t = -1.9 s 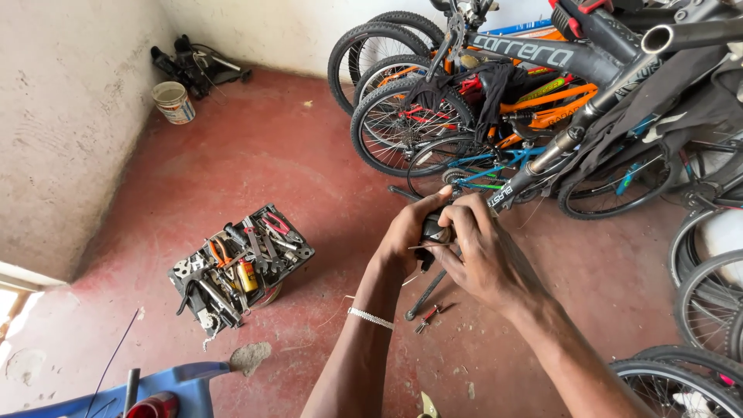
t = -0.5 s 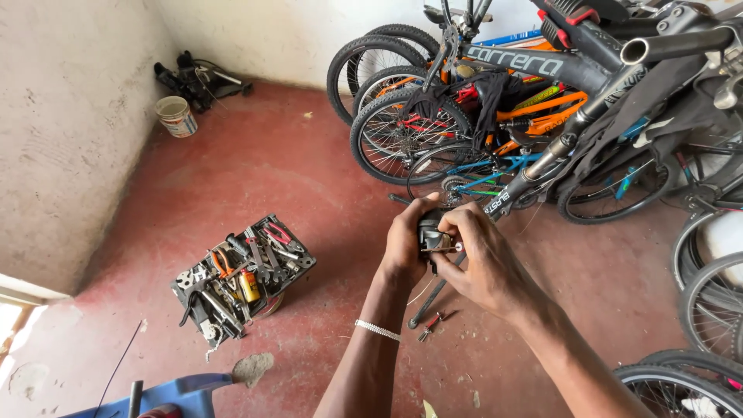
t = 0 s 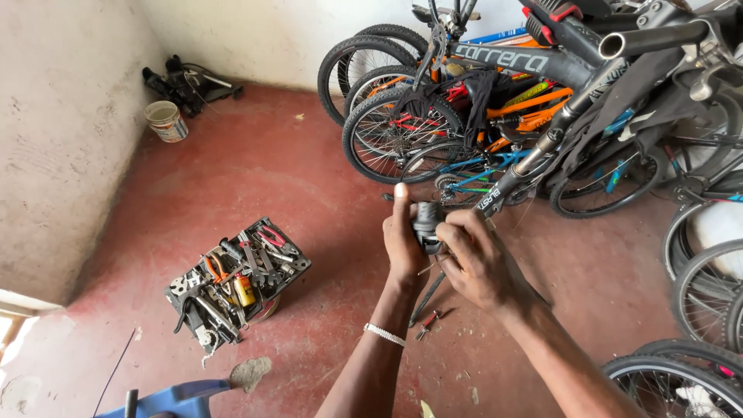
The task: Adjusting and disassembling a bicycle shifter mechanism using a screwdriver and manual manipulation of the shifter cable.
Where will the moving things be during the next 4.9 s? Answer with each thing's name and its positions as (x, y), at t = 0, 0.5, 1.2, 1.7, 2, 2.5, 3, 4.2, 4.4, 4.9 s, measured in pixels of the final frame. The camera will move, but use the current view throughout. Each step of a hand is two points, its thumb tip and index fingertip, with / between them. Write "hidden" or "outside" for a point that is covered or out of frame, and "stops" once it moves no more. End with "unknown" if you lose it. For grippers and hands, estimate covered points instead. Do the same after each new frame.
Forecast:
black and grey twist shifter with cable: (428, 225) (465, 212) (479, 218) (465, 216) (452, 224) (441, 224) (436, 219) (423, 216) (434, 222) (443, 226)
small red-handled screwdriver: (432, 266) (481, 246) (509, 249) (494, 248) (485, 256) (483, 250) (489, 261) (491, 252) (488, 248) (483, 241)
left hand: (403, 185)/(428, 219) (461, 205)/(461, 230) (433, 225)/(451, 191) (451, 215)/(454, 224) (450, 218)/(464, 248) (458, 238)/(453, 228) (430, 220)/(443, 223) (416, 221)/(441, 201) (436, 236)/(454, 209) (455, 248)/(444, 235)
right hand: (441, 240)/(433, 233) (464, 226)/(472, 223) (488, 227)/(496, 226) (478, 235)/(479, 226) (465, 235)/(464, 233) (458, 229)/(458, 226) (479, 230)/(466, 232) (467, 243)/(450, 229) (465, 236)/(445, 225) (470, 228)/(455, 220)

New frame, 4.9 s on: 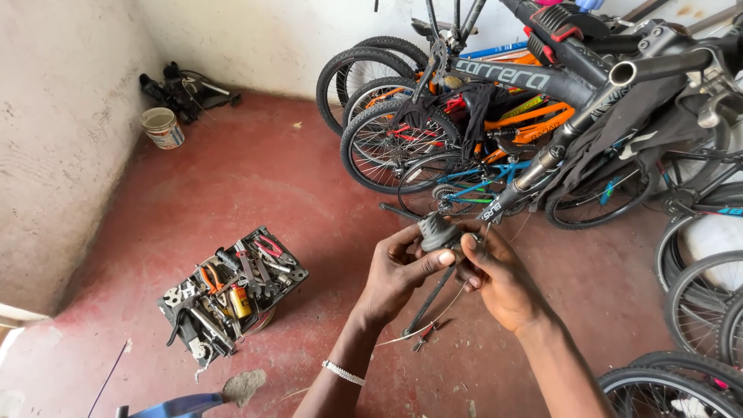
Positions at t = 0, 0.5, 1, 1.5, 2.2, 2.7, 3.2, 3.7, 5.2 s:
black and grey twist shifter with cable: (441, 235) (450, 243) (454, 250) (458, 247) (444, 233) (444, 239) (458, 249) (487, 250) (462, 251)
small red-handled screwdriver: (481, 250) (494, 243) (509, 235) (520, 236) hidden hidden hidden hidden (500, 265)
left hand: (454, 257)/(443, 244) (426, 232)/(438, 222) (437, 234)/(442, 234) (438, 244)/(448, 222) (421, 227)/(441, 203) (420, 231)/(447, 216) (428, 239)/(459, 221) (467, 244)/(478, 229) (484, 279)/(469, 236)
right hand: (468, 237)/(453, 228) (465, 216)/(467, 251) (462, 237)/(457, 246) (472, 243)/(462, 233) (440, 259)/(460, 212) (449, 261)/(462, 218) (465, 277)/(475, 223) (503, 266)/(499, 232) (480, 280)/(486, 231)

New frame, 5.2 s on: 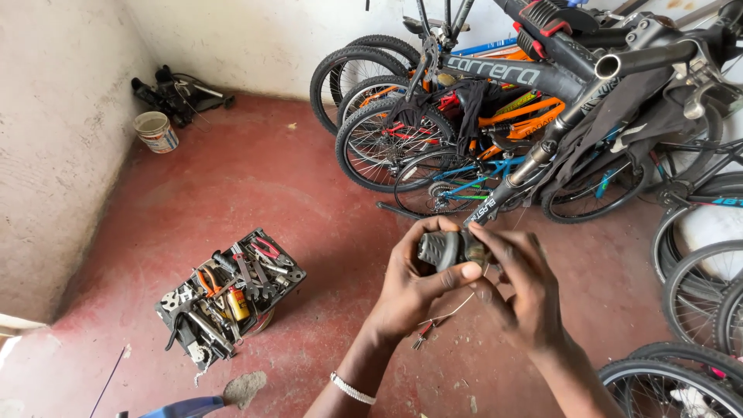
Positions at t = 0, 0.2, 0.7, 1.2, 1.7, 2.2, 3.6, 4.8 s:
black and grey twist shifter with cable: (450, 248) (437, 243) (407, 228) (406, 232) (407, 228) (411, 231) (420, 245) (428, 239)
small red-handled screwdriver: (489, 261) (496, 264) (512, 246) (503, 240) (472, 264) (457, 227) hidden hidden
left hand: (473, 276)/(457, 233) (451, 250)/(443, 225) (406, 236)/(413, 236) (396, 232)/(402, 246) (378, 216)/(416, 209) (384, 211)/(421, 219) (418, 206)/(423, 249) (408, 236)/(445, 236)
right hand: (469, 277)/(474, 228) (458, 268)/(465, 213) (466, 247)/(463, 254) (464, 243)/(457, 256) (452, 231)/(434, 243) (436, 232)/(433, 243) (423, 250)/(425, 227) (440, 266)/(448, 282)

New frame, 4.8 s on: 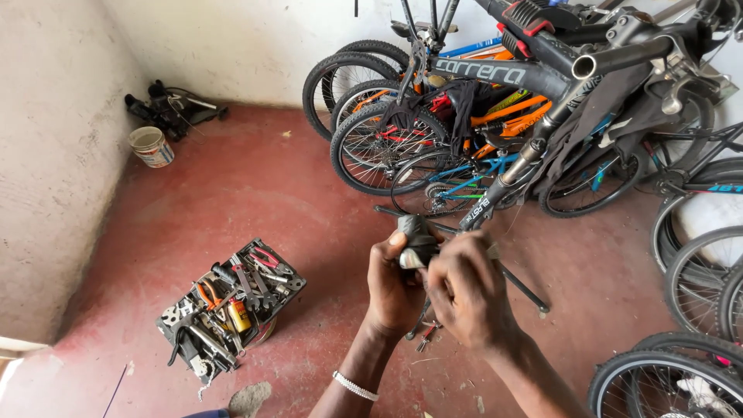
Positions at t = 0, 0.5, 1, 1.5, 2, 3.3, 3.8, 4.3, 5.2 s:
black and grey twist shifter with cable: (417, 242) (416, 237) (406, 243) (419, 242) (417, 235) (430, 244) (425, 248) (414, 249) (433, 239)
small red-handled screwdriver: hidden (450, 282) (451, 279) (452, 276) (484, 270) (482, 277) (465, 287) (457, 283) (470, 291)
left hand: (397, 240)/(434, 238) (403, 229)/(420, 242) (394, 222)/(420, 233) (405, 226)/(430, 243) (389, 231)/(428, 216) (398, 223)/(442, 220) (399, 227)/(430, 223) (392, 225)/(418, 233) (409, 215)/(441, 219)
right hand: (430, 268)/(437, 283) (425, 257)/(429, 229) (411, 252)/(412, 244) (422, 251)/(426, 244) (445, 252)/(447, 232) (449, 264)/(454, 246) (423, 286)/(454, 257) (416, 282)/(436, 260) (431, 268)/(452, 252)

